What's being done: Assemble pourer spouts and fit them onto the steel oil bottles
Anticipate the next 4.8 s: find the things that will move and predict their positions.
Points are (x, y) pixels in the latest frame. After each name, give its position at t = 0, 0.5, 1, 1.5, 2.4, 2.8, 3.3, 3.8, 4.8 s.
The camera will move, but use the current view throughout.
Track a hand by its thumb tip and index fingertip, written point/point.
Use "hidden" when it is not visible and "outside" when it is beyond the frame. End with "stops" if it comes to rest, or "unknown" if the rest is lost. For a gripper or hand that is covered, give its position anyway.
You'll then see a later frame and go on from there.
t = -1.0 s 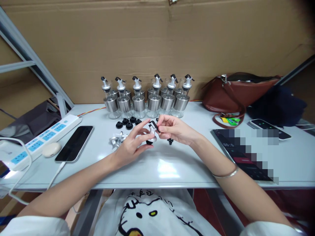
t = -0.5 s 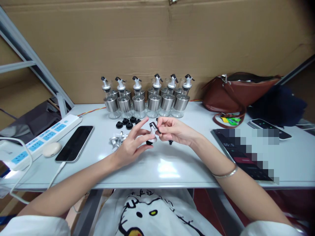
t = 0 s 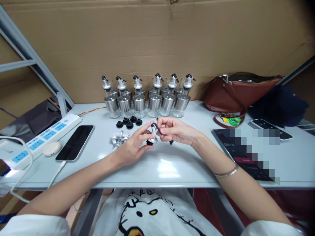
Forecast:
silver pourer spout with black stopper: (153, 137) (154, 145) (153, 143) (152, 141) (149, 134) (148, 132) (147, 131) (147, 131) (152, 137)
black spout lever cap: (155, 127) (159, 136) (158, 135) (156, 133) (152, 128) (152, 125) (158, 120) (150, 121) (155, 130)
left hand: (152, 146)/(156, 137) (152, 156)/(158, 146) (150, 149)/(156, 144) (149, 147)/(153, 144) (148, 140)/(151, 136) (147, 137)/(151, 134) (146, 137)/(150, 134) (147, 136)/(150, 134) (148, 145)/(152, 141)
right hand: (161, 132)/(159, 130) (163, 143)/(153, 143) (161, 140)/(152, 140) (158, 139)/(152, 141) (151, 132)/(151, 134) (152, 130)/(154, 129) (155, 121)/(162, 122) (154, 126)/(161, 125) (159, 137)/(151, 136)

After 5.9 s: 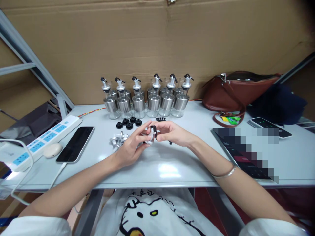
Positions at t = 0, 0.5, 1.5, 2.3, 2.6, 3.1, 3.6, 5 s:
silver pourer spout with black stopper: (151, 136) (152, 135) (151, 139) (148, 136) (148, 136) (150, 140) (159, 136) (155, 138)
black spout lever cap: (155, 130) (157, 130) (154, 129) (150, 124) (150, 126) (150, 132) (152, 130) (144, 134)
left hand: (147, 144)/(152, 140) (148, 142)/(155, 138) (153, 150)/(155, 135) (150, 144)/(148, 138) (151, 144)/(137, 142) (153, 148)/(143, 143) (149, 140)/(147, 133) (146, 136)/(147, 133)
right hand: (155, 140)/(150, 135) (155, 127)/(152, 134) (155, 124)/(149, 133) (157, 131)/(151, 133) (157, 133)/(145, 127) (156, 137)/(146, 137) (154, 127)/(158, 140) (148, 127)/(149, 141)

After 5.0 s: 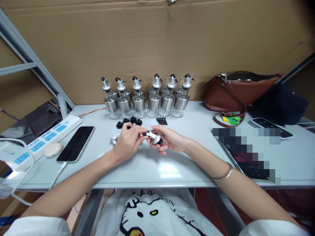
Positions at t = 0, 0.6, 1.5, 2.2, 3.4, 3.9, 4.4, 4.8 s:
silver pourer spout with black stopper: (155, 138) (153, 135) (153, 143) (155, 143) (156, 147) (156, 149) (154, 145) (157, 142)
left hand: (147, 136)/(147, 133) (145, 132)/(142, 139) (146, 135)/(139, 145) (147, 140)/(147, 144) (147, 152)/(148, 151) (148, 156)/(149, 151) (146, 148)/(148, 148) (150, 138)/(145, 142)
right hand: (149, 127)/(149, 141) (150, 126)/(146, 131) (146, 145)/(153, 141) (147, 147)/(153, 143) (146, 156)/(154, 149) (147, 158)/(153, 150) (144, 152)/(153, 147) (150, 142)/(151, 141)

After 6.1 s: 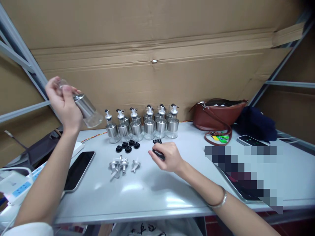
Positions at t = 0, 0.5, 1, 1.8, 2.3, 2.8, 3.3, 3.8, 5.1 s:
silver pourer spout with black stopper: (158, 154) (167, 132) (155, 137) (151, 138) (149, 140) (149, 140) (148, 141) (148, 142) (94, 114)
black spout lever cap: hidden hidden hidden (152, 130) (148, 132) (148, 132) (148, 134) (149, 134) (93, 107)
steel and glass oil bottle: (85, 107) (151, 170) (151, 174) (150, 174) (149, 175) (149, 175) (149, 175) (148, 174) (102, 127)
left hand: (70, 85)/(63, 82) (153, 147)/(153, 141) (153, 151)/(148, 137) (152, 152)/(149, 135) (152, 152)/(149, 140) (150, 151)/(150, 138) (150, 151)/(149, 142) (150, 150)/(148, 143) (99, 114)/(97, 113)
right hand: (151, 151)/(155, 156) (168, 130)/(166, 127) (153, 151)/(153, 128) (154, 153)/(150, 136) (155, 152)/(150, 139) (154, 150)/(149, 140) (153, 150)/(148, 144) (153, 149)/(148, 145) (160, 141)/(158, 132)

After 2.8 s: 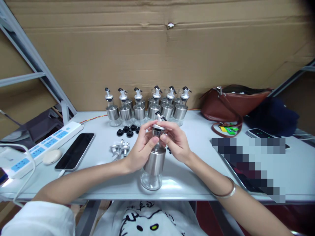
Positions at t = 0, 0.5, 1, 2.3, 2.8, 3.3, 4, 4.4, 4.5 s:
silver pourer spout with black stopper: (159, 125) (158, 126) (158, 127) (91, 91) (105, 93) (112, 90) stops
black spout lever cap: (159, 115) (159, 117) (160, 118) (89, 83) (103, 87) (111, 85) stops
steel and glass oil bottle: (155, 163) (154, 163) (154, 162) (101, 108) (109, 109) (117, 103) stops
left hand: (157, 137)/(157, 123) (158, 138)/(156, 127) (158, 136)/(154, 128) (98, 94)/(95, 92) (110, 97)/(105, 94) unknown
right hand: (161, 136)/(156, 125) (161, 136)/(155, 129) (160, 136)/(155, 130) (168, 127)/(168, 116) (164, 127)/(162, 119) (163, 127)/(160, 122) (159, 129)/(155, 124) (172, 118)/(174, 106) (172, 118)/(173, 107)

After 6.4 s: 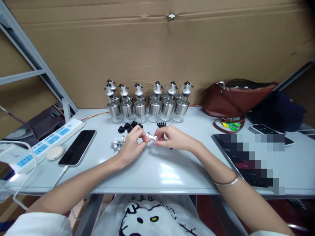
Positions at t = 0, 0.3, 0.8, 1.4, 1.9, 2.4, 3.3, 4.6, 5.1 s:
bare silver spout body: (151, 137) (152, 137) (155, 146) (157, 155) (157, 154) (156, 152) (156, 152) (154, 151) (153, 152)
small black plug: hidden hidden hidden (171, 143) (166, 142) (159, 142) stops
left hand: (149, 138)/(145, 143) (153, 143)/(152, 136) (159, 157)/(161, 150) (157, 160)/(159, 158) (156, 157)/(158, 158) (159, 157)/(158, 155) (159, 158)/(159, 157) (156, 155)/(156, 153) (156, 157)/(154, 155)
right hand: (154, 142)/(155, 142) (156, 135)/(153, 135) (157, 138)/(155, 141) (169, 142)/(168, 144) (163, 140)/(162, 142) (157, 144)/(163, 141) (159, 150)/(160, 146) stops

